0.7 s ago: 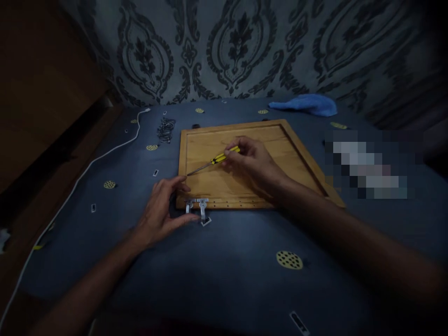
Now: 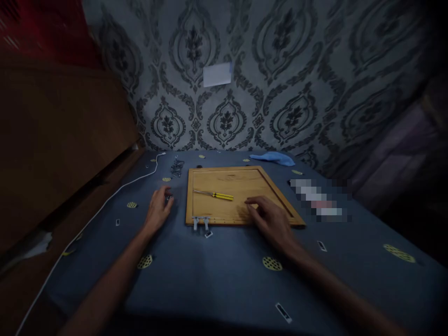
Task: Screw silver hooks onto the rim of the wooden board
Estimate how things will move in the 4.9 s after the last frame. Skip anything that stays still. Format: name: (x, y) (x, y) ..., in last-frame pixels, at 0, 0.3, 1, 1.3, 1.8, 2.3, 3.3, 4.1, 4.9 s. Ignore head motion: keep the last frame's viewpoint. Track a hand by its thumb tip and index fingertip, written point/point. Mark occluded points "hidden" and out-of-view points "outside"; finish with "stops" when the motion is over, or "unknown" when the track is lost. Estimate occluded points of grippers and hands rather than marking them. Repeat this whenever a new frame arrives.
silver metal hook: hidden hidden hidden hidden hidden hidden (169, 178) (179, 192) (215, 227)
left hand: (172, 197)/(172, 190) (174, 189)/(171, 184) (175, 180)/(172, 175) (175, 180)/(172, 175) (176, 181)/(174, 176) (174, 175)/(171, 170) (170, 176)/(168, 175) (173, 191)/(173, 194) (215, 219)/(219, 222)
right hand: (248, 205)/(244, 204) (248, 211)/(244, 212) (245, 211)/(242, 213) (246, 212)/(242, 214) (247, 214)/(242, 215) (250, 214)/(244, 215) (249, 215)/(244, 215) (249, 221)/(245, 219) (225, 245)/(218, 242)

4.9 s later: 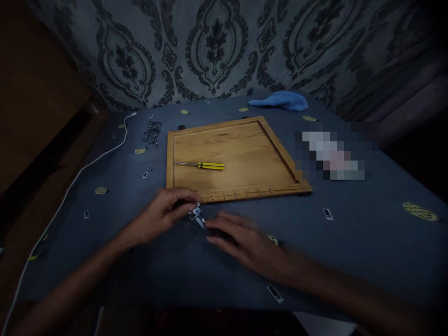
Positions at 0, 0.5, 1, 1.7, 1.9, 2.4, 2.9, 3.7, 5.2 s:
yellow and black screwdriver: (200, 165) (200, 165) (200, 165) (206, 163) (220, 156) (204, 173) (193, 176) (184, 176) (199, 160)
silver metal hook: (197, 214) (190, 230) (160, 215) hidden hidden hidden hidden hidden hidden
left hand: (196, 204)/(203, 205) (181, 222)/(189, 224) (159, 202)/(162, 203) (192, 215)/(190, 185) (193, 216)/(189, 184) stops
right hand: (209, 236)/(202, 230) (196, 250)/(192, 249) (221, 172)/(216, 162) (224, 167)/(222, 164) (235, 146)/(236, 147) (217, 153)/(210, 157) (199, 158)/(195, 162) (180, 172)/(176, 167) (188, 150)/(206, 154)

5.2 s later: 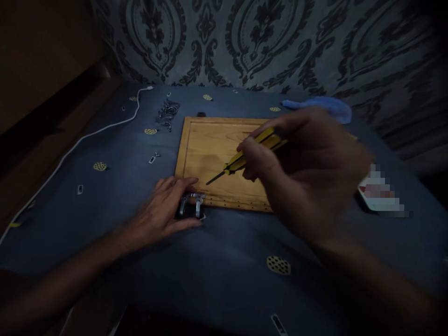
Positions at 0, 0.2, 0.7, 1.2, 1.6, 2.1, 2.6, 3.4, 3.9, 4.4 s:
yellow and black screwdriver: (243, 159) (228, 168) (242, 171) (230, 184) (227, 184) (212, 176) (214, 177) (236, 166) (227, 181) (227, 179)
left hand: (201, 219)/(199, 180) (200, 220)/(196, 179) (197, 220)/(198, 181) (200, 216)/(202, 182) (200, 216)/(201, 182) (199, 216)/(199, 183) (201, 215)/(199, 184) (196, 212)/(194, 176) (152, 165)/(150, 160) (157, 173)/(159, 174)
right hand: (233, 141)/(256, 153) (220, 158)/(235, 162) (240, 162)/(249, 163) (231, 176)/(236, 175) (227, 176)/(232, 176) (197, 172)/(205, 174) (201, 172)/(207, 173) (241, 158)/(253, 159) (245, 183)/(241, 183) (247, 183)/(242, 183)

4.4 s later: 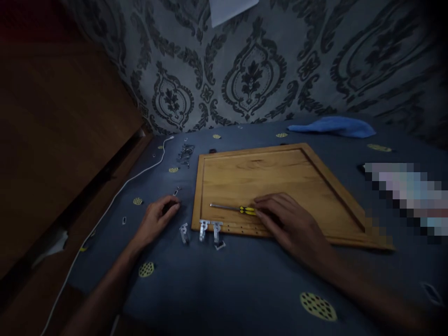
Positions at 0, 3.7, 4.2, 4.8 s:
silver metal hook: (184, 233) hidden hidden (216, 253)

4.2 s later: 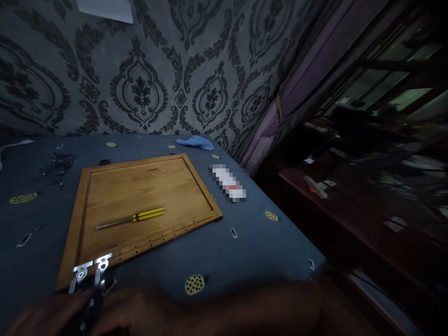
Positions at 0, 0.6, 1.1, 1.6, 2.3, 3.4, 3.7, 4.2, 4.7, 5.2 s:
silver metal hook: hidden (97, 299) (99, 300) (103, 293) (117, 264) (119, 262) stops

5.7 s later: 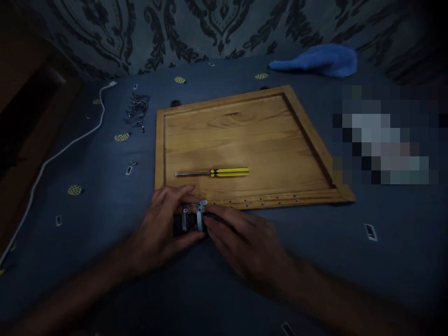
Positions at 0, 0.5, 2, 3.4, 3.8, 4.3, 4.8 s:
left hand: (199, 228)/(197, 188) (199, 229)/(196, 189) (201, 230)/(196, 185) (201, 230)/(199, 190) (164, 183)/(163, 165) (130, 159)/(137, 153) (118, 161)/(134, 158)
right hand: (214, 228)/(202, 219) (215, 230)/(199, 217) (214, 229)/(200, 217) (213, 227)/(199, 217) (217, 227)/(200, 217) (228, 225)/(202, 217) (227, 226)/(199, 215)

